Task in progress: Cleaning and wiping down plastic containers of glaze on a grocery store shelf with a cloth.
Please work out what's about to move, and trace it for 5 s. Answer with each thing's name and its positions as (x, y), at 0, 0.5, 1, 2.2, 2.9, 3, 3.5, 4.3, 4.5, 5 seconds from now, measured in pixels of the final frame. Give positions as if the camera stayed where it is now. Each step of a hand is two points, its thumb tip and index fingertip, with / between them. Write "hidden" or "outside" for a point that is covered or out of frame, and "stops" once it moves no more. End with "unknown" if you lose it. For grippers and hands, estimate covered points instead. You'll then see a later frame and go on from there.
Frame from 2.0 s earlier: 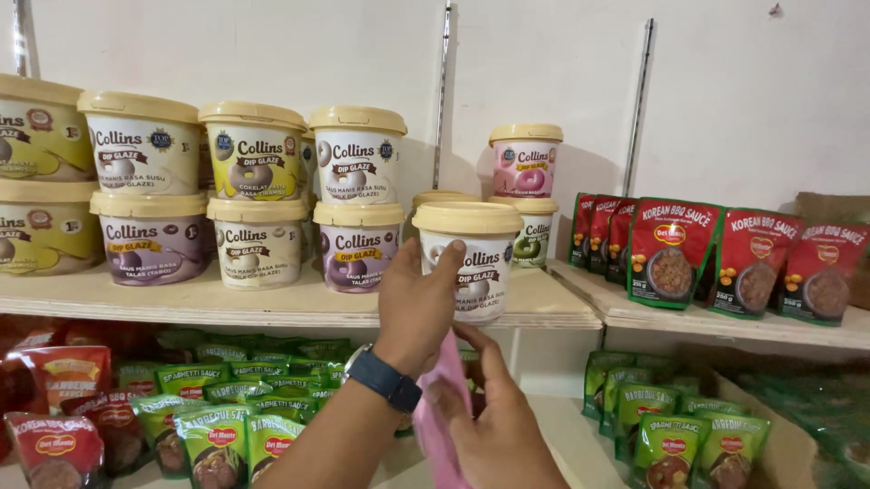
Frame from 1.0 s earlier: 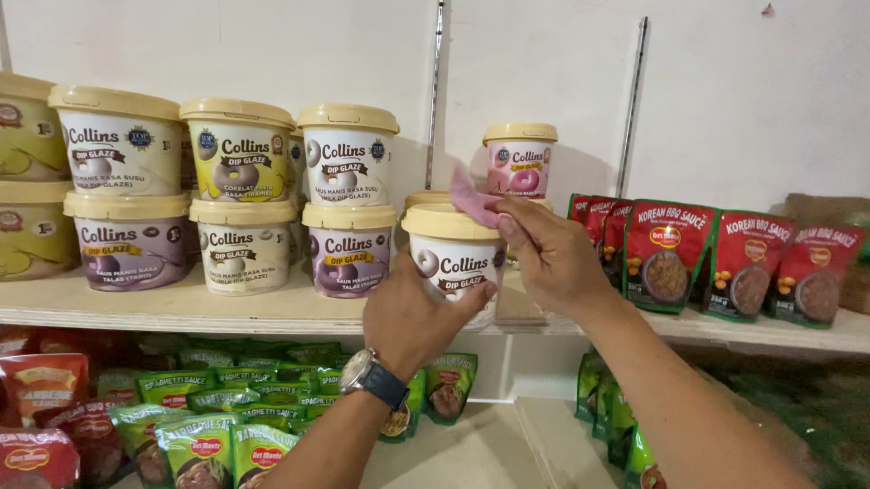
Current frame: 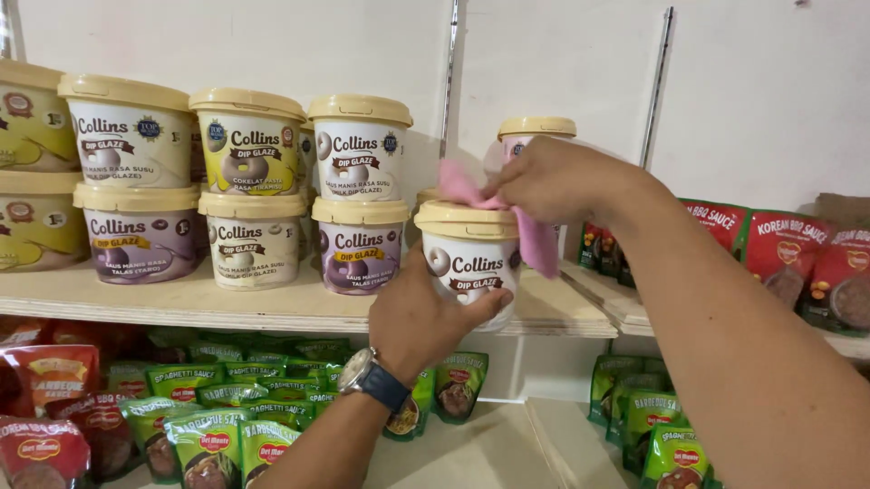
white Collins glaze tub with cream lid: (469, 262) (474, 266) (471, 261) (459, 261) (442, 261) (443, 259) (441, 261) (451, 257) (452, 262) (446, 267)
pink cleaning cloth: (510, 215) (547, 248) (529, 277) (473, 298) (472, 314) (508, 273) (488, 312) (462, 280) (506, 279) (516, 274)
left hand: (511, 298)/(433, 252) (474, 265)/(427, 255) (507, 295)/(424, 255) (449, 286)/(415, 232) (453, 294)/(393, 236) (473, 296)/(393, 236) (465, 296)/(398, 235) (451, 295)/(392, 237) (450, 291)/(394, 243) (485, 280)/(407, 246)
right hand: (494, 191)/(481, 197) (526, 268)/(529, 249) (528, 278)/(523, 257) (480, 338)/(469, 323) (487, 319)/(492, 305) (513, 283)/(523, 270) (494, 309)/(497, 293) (482, 304)/(471, 299) (516, 275)/(517, 262) (520, 276)/(520, 264)

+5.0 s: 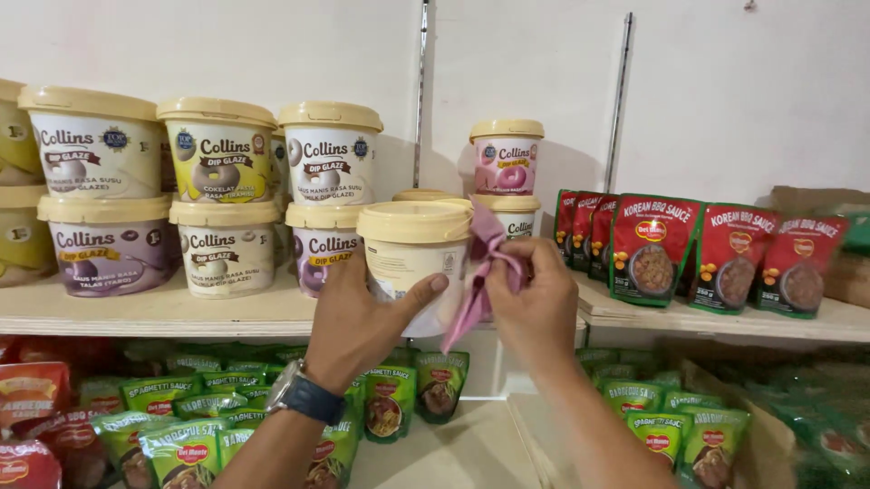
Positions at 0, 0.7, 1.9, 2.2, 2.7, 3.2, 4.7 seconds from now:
white Collins glaze tub with cream lid: (416, 265) (417, 258) (412, 264) (418, 258) (422, 260) (418, 259) (434, 263)
pink cleaning cloth: (484, 269) (448, 247) (447, 268) (397, 317) (401, 328) (389, 311) (489, 305)
left hand: (452, 276)/(378, 246) (443, 296)/(378, 239) (417, 332)/(358, 230) (409, 330)/(359, 231) (402, 329)/(358, 233) (399, 324)/(363, 242) (439, 328)/(381, 252)
right hand: (489, 271)/(488, 259) (458, 271)/(446, 260) (451, 289)/(449, 248) (414, 350)/(396, 333) (419, 352)/(399, 328) (408, 337)/(389, 323) (489, 285)/(486, 270)

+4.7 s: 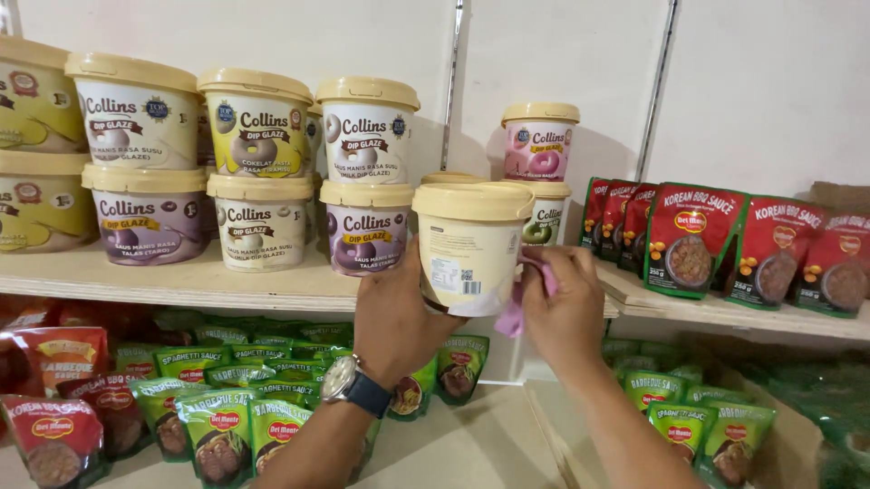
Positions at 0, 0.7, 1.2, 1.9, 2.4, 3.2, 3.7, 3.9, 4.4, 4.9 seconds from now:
white Collins glaze tub with cream lid: (470, 249) (472, 246) (471, 243) (468, 245) (466, 249) (465, 243) (468, 245) (463, 244) (555, 235) (558, 232)
pink cleaning cloth: (525, 292) (540, 264) (536, 257) (517, 319) (527, 287) (519, 318) (424, 286) (405, 283) stops
left hand: (473, 314)/(417, 235) (480, 267)/(415, 221) (498, 279)/(417, 215) (482, 287)/(421, 232) (492, 295)/(431, 239) (493, 282)/(416, 226) (406, 272)/(412, 239) (390, 269)/(391, 239) (397, 277)/(398, 249) (395, 278)/(397, 252)
right hand: (525, 272)/(524, 257) (534, 253)/(531, 241) (535, 241)/(539, 216) (512, 310)/(500, 290) (523, 278)/(509, 259) (514, 292)/(505, 269) (461, 262)/(533, 212) (435, 267)/(543, 202) (541, 255)/(628, 189) (542, 261)/(626, 180)

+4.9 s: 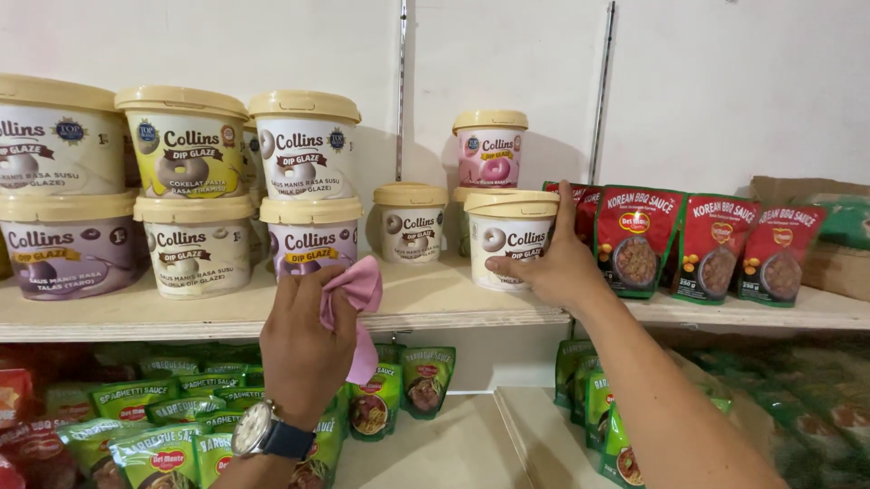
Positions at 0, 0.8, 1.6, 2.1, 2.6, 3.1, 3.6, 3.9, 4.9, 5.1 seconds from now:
white Collins glaze tub with cream lid: (411, 223) (411, 223) (405, 224) (402, 233) (402, 243) (404, 248) stops
pink cleaning cloth: (356, 302) (352, 303) (345, 301) (343, 305) (387, 308) (449, 221) (420, 234) (415, 270) (433, 274) (428, 231)
left hand: (338, 299)/(339, 271) (341, 302)/(333, 273) (338, 304)/(333, 278) (332, 302)/(329, 279) (375, 263)/(373, 247) (436, 301)/(365, 252) (428, 294)/(367, 266) (407, 286)/(371, 277) (433, 299)/(358, 259) (430, 300)/(367, 260)
right hand: (495, 271)/(573, 186) (462, 254)/(540, 218) (416, 216)/(418, 189) (408, 217)/(410, 192) (388, 281)/(410, 240) (427, 250)/(439, 232) (430, 258)/(414, 226) (429, 292)/(406, 293) (438, 283)/(421, 263) (430, 257)/(414, 231)

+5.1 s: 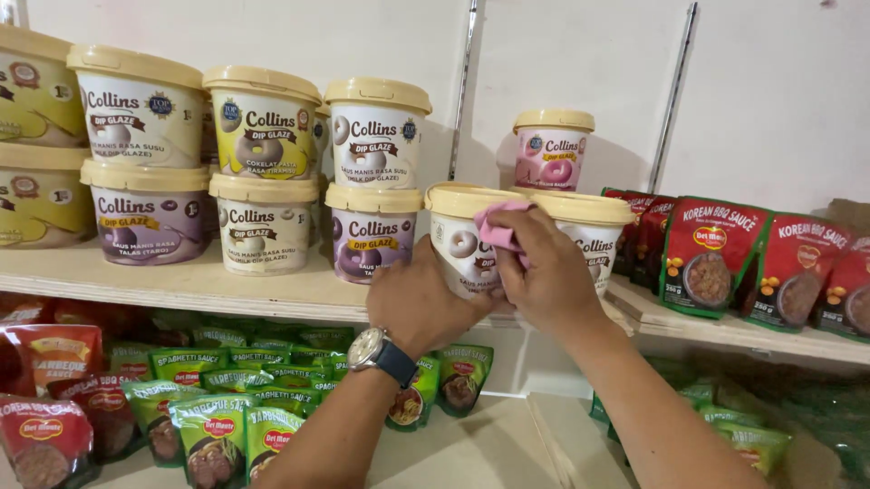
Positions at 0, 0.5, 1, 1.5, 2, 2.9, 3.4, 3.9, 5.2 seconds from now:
white Collins glaze tub with cream lid: (474, 243) (475, 242) (478, 238) (478, 246) (470, 249) (480, 244) (485, 242) (488, 245) (493, 248)
pink cleaning cloth: (502, 228) (508, 219) (516, 212) (552, 238) (505, 237) (488, 298) (479, 280) (499, 264) (541, 244)
left hand: (492, 297)/(429, 251) (489, 300)/(425, 249) (496, 295)/(431, 249) (458, 253)/(419, 223) (447, 212)/(459, 188) (467, 211)/(455, 192) (461, 204)/(455, 190) (491, 210)/(454, 195) (471, 214)/(462, 191)
right hand: (499, 255)/(488, 228) (511, 255)/(496, 225) (507, 252)/(495, 222) (524, 260)/(545, 248) (482, 261)/(477, 228) (489, 330)/(476, 305) (474, 327)/(469, 282) (478, 324)/(476, 280) (527, 283)/(525, 252)

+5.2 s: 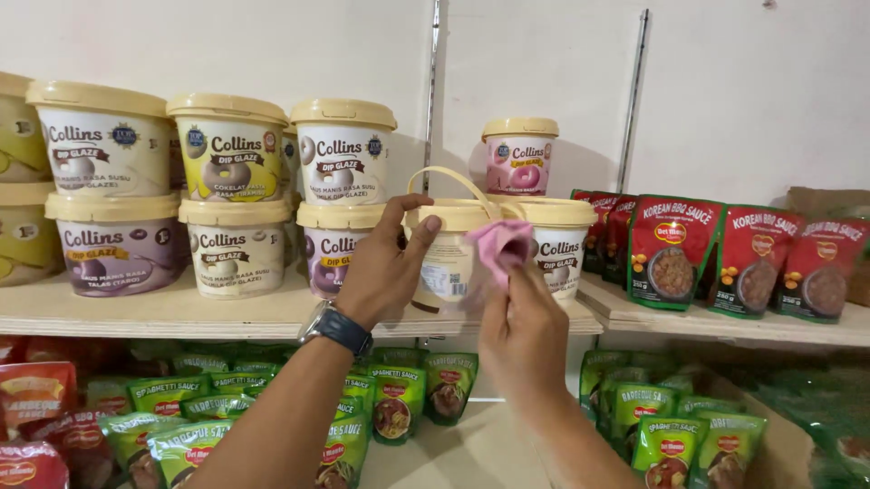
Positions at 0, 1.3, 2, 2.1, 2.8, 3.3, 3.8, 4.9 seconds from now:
white Collins glaze tub with cream lid: (458, 255) (446, 250) (453, 254) (448, 251) (452, 250) (446, 245) (479, 175) (564, 133)
pink cleaning cloth: (502, 249) (480, 153) (442, 182) (463, 170) (457, 155) (524, 170) (501, 283) (424, 251)
left hand: (434, 225)/(427, 202) (453, 243)/(427, 204) (479, 280)/(397, 202) (476, 279)/(397, 201) (486, 271)/(416, 228) (479, 258)/(425, 238) (471, 199)/(454, 179) (391, 237)/(400, 234)
right hand: (492, 287)/(487, 257) (473, 164)/(466, 161) (474, 194)/(452, 187) (491, 181)/(472, 171) (453, 183)/(439, 177) (516, 189)/(504, 172) (521, 191)/(498, 193) (531, 131)/(564, 144)

